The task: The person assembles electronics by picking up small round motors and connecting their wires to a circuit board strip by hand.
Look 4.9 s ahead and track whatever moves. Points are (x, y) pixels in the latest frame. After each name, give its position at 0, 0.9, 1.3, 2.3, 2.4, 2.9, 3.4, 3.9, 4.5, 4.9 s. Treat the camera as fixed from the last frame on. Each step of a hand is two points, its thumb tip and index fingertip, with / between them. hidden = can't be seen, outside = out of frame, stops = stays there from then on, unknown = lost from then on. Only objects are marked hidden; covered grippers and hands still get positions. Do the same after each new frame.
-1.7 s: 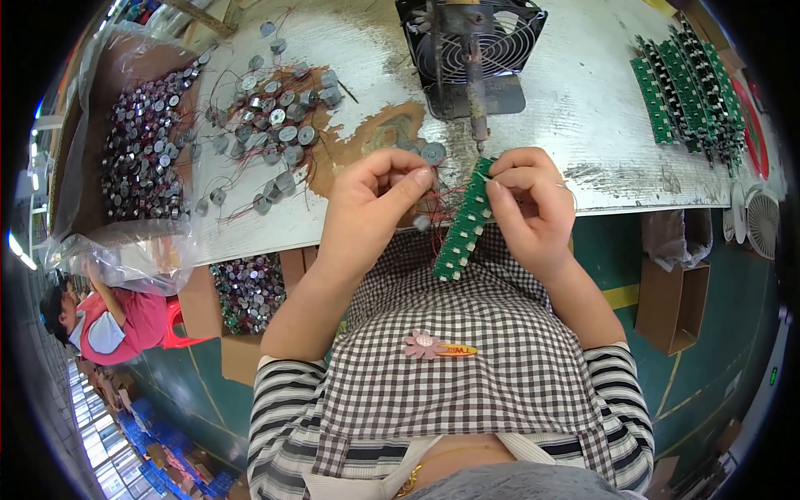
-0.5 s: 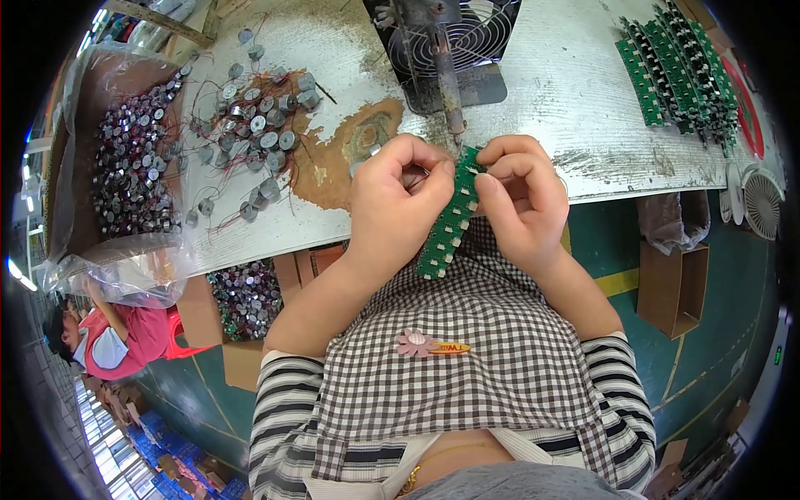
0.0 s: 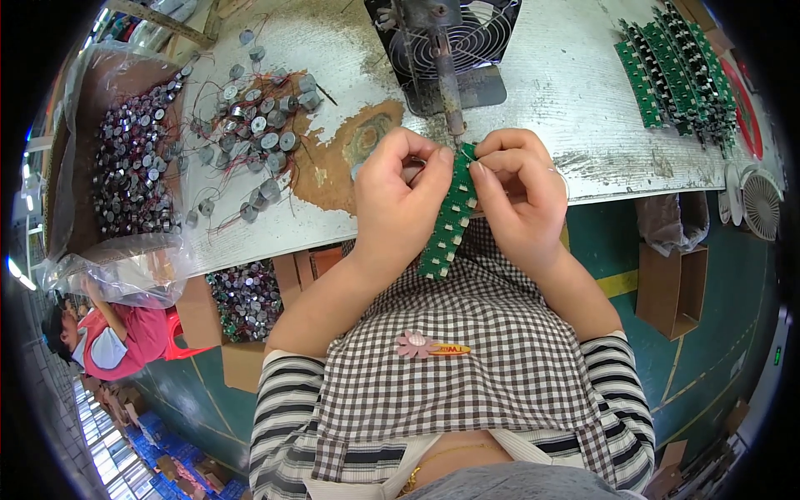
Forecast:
green circuit board strip: (450, 212) (464, 216) (363, 235) (317, 206) (303, 207) (296, 206) (343, 219) (261, 277) hidden hidden
thin solder wire: hidden hidden hidden hidden hidden hidden hidden (429, 235) (462, 245) (484, 253)
left hand: (445, 152)/(437, 160) (418, 274)/(439, 254) (305, 195)/(321, 194) (287, 188)/(304, 190) (286, 201)/(307, 195) (282, 203)/(294, 190) (337, 205)/(361, 214) (261, 290)/(259, 283) (364, 295)/(380, 275) (455, 278)/(471, 262)
right hand: (477, 169)/(485, 167) (491, 164)/(496, 163) (380, 232)/(375, 213) (327, 218)/(338, 216) (326, 216)/(337, 215) (330, 226)/(334, 218) (349, 247)/(353, 238) (382, 235)/(362, 231) (677, 100)/(683, 98) (712, 65)/(716, 76)

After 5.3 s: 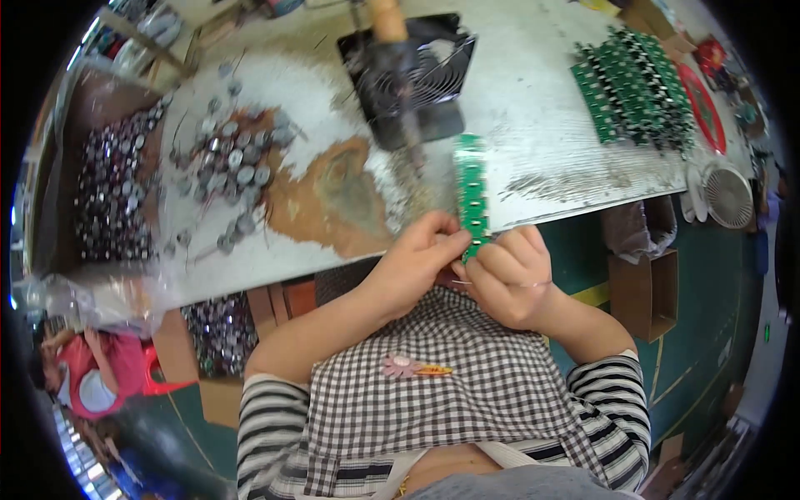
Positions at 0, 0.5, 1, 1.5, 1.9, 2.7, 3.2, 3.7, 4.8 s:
green circuit board strip: (472, 200) (427, 213) (426, 206) (453, 170) (450, 150) (454, 139) stops
small round motor with wires: hidden hidden hidden hidden (382, 284) hidden hidden hidden (388, 262)
thin solder wire: (461, 282) hidden hidden hidden (435, 202) (430, 202) (428, 204) (427, 197) (431, 196)
left hand: (459, 232)/(461, 239) (425, 245)/(416, 239) (291, 184)/(265, 166) (180, 145)/(182, 143) (359, 216)/(365, 214) (405, 201)/(398, 203) (405, 202)/(400, 204) (409, 204)/(403, 204) (411, 200)/(404, 199)
right hand: (471, 268)/(479, 264) (445, 261)/(447, 254) (458, 237)/(455, 237) (466, 208)/(468, 206) (447, 208)/(448, 205) (445, 210)/(459, 208) (440, 213)/(456, 211) (437, 212)/(451, 209) (439, 207)/(452, 206)

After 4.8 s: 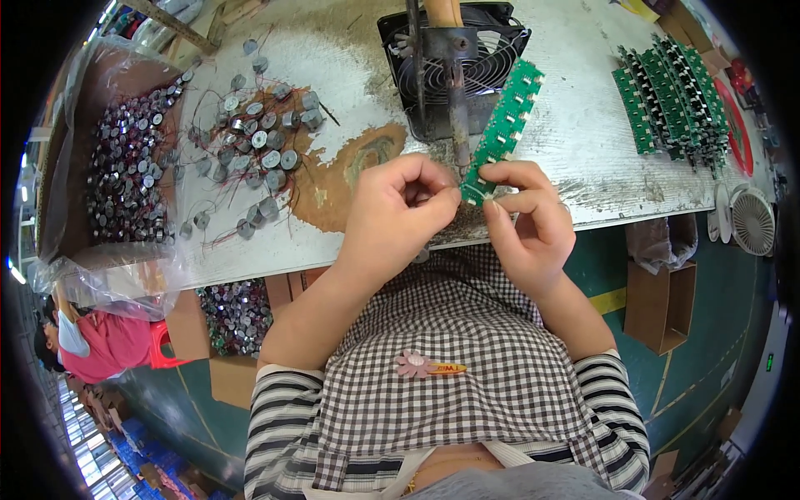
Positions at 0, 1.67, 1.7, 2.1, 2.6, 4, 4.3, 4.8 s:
green circuit board strip: (504, 131) (487, 154) (488, 155) (500, 155) (504, 144) (506, 180) (493, 183) (486, 183)
small round motor with wires: (421, 255) (400, 155) stops
small round motor with wires: hidden (396, 268) (395, 270) hidden hidden hidden (394, 139) (394, 139)
left hand: (456, 194)/(448, 192) (387, 199)/(394, 195) (398, 200)/(403, 197) (443, 200)/(436, 194) (450, 189)/(442, 189) (464, 210)/(450, 205) (260, 100)/(236, 87) (210, 87)/(208, 87)
right hand: (485, 205)/(500, 205) (481, 198)/(488, 201) (481, 200)/(488, 203) (486, 208)/(498, 208) (485, 199)/(500, 200) (503, 210)/(512, 209) (516, 193)/(513, 199) (504, 192)/(505, 196)

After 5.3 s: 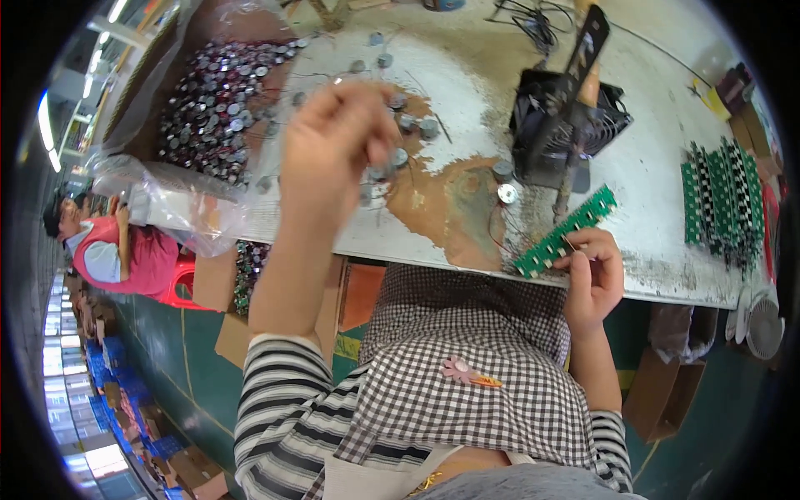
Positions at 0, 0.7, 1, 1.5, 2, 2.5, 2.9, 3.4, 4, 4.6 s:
green circuit board strip: (565, 232) (562, 226) (564, 221) (568, 211) (560, 225) (559, 222) (554, 241) (551, 240) (551, 241) (553, 230)
small round motor with wires: hidden hidden (487, 287) hidden hidden hidden (467, 182) stops
left hand: (367, 99)/(380, 100) (528, 235)/(522, 234) (531, 228)/(525, 229) (533, 221)/(526, 223) (530, 237)/(523, 236) (530, 234)/(524, 231) (418, 101)/(401, 80) (369, 78)/(368, 81) (338, 57)/(341, 55) (509, 235)/(508, 233)
right hand: (575, 252)/(577, 254) (554, 254)/(563, 256) (557, 249)/(565, 251) (558, 242)/(567, 245) (550, 252)/(560, 255) (551, 249)/(561, 250) (578, 242)/(577, 246) (575, 239)/(575, 243) (573, 238)/(574, 245) (556, 245)/(562, 246)

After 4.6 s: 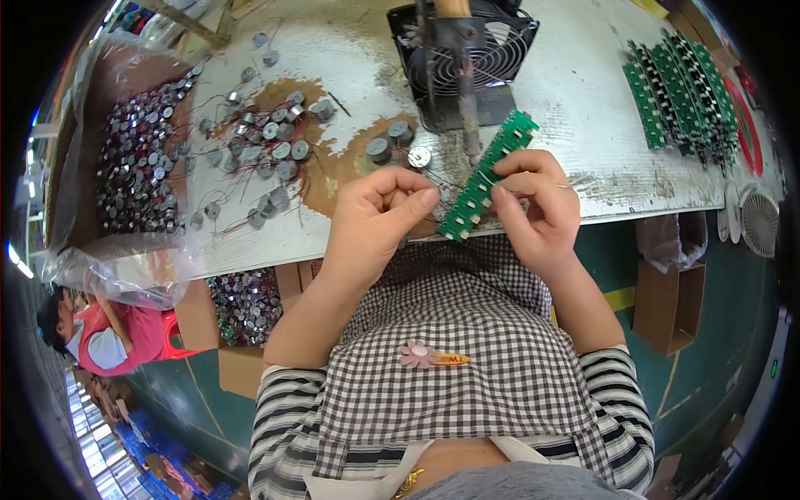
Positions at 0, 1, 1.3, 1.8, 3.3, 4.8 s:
green circuit board strip: (489, 175) (490, 173) (486, 180) (488, 174) (483, 200) (482, 193)
left hand: (435, 195)/(437, 193) (463, 177)/(462, 181) (463, 187)/(459, 190) (467, 180)/(461, 184) (251, 46)/(255, 48) (465, 187)/(460, 186)
right hand: (498, 190)/(504, 190) (494, 188)/(503, 187) (492, 198)/(502, 197) (493, 190)/(502, 189) (513, 184)/(520, 190) (495, 192)/(505, 191)

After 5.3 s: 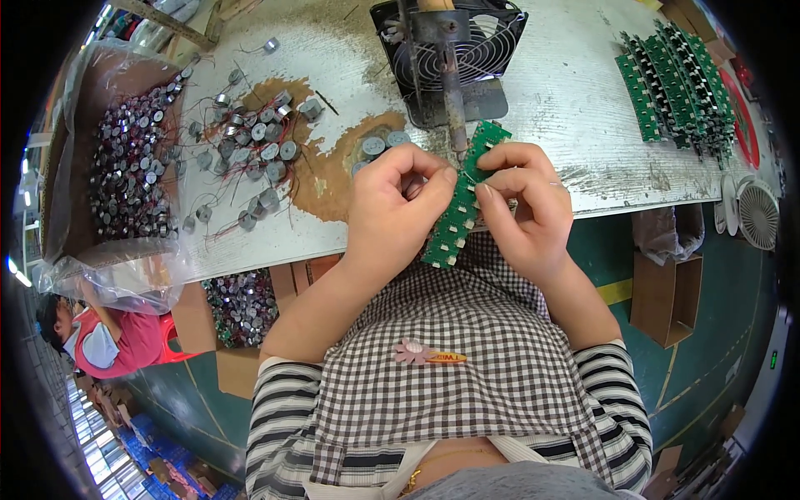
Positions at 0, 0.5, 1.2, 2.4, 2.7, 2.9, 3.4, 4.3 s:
green circuit board strip: (465, 194) (469, 201) (463, 202) (450, 208) (448, 209) (449, 208) (448, 207) (452, 202)
small round motor with wires: (271, 45) (271, 45) (271, 45) (387, 237) hidden hidden hidden hidden
left hand: (452, 174)/(446, 178) (455, 183)/(450, 183) (260, 47)/(266, 43) (414, 172)/(412, 177) (424, 174)/(418, 174) (397, 168)/(388, 163) (427, 179)/(422, 174) (447, 170)/(440, 173)
right hand: (481, 189)/(492, 188) (488, 184)/(499, 182) (503, 164)/(507, 169) (494, 191)/(501, 190) (484, 191)/(490, 191) (484, 189)/(491, 190) (481, 190)/(489, 191) (481, 186)/(490, 184)

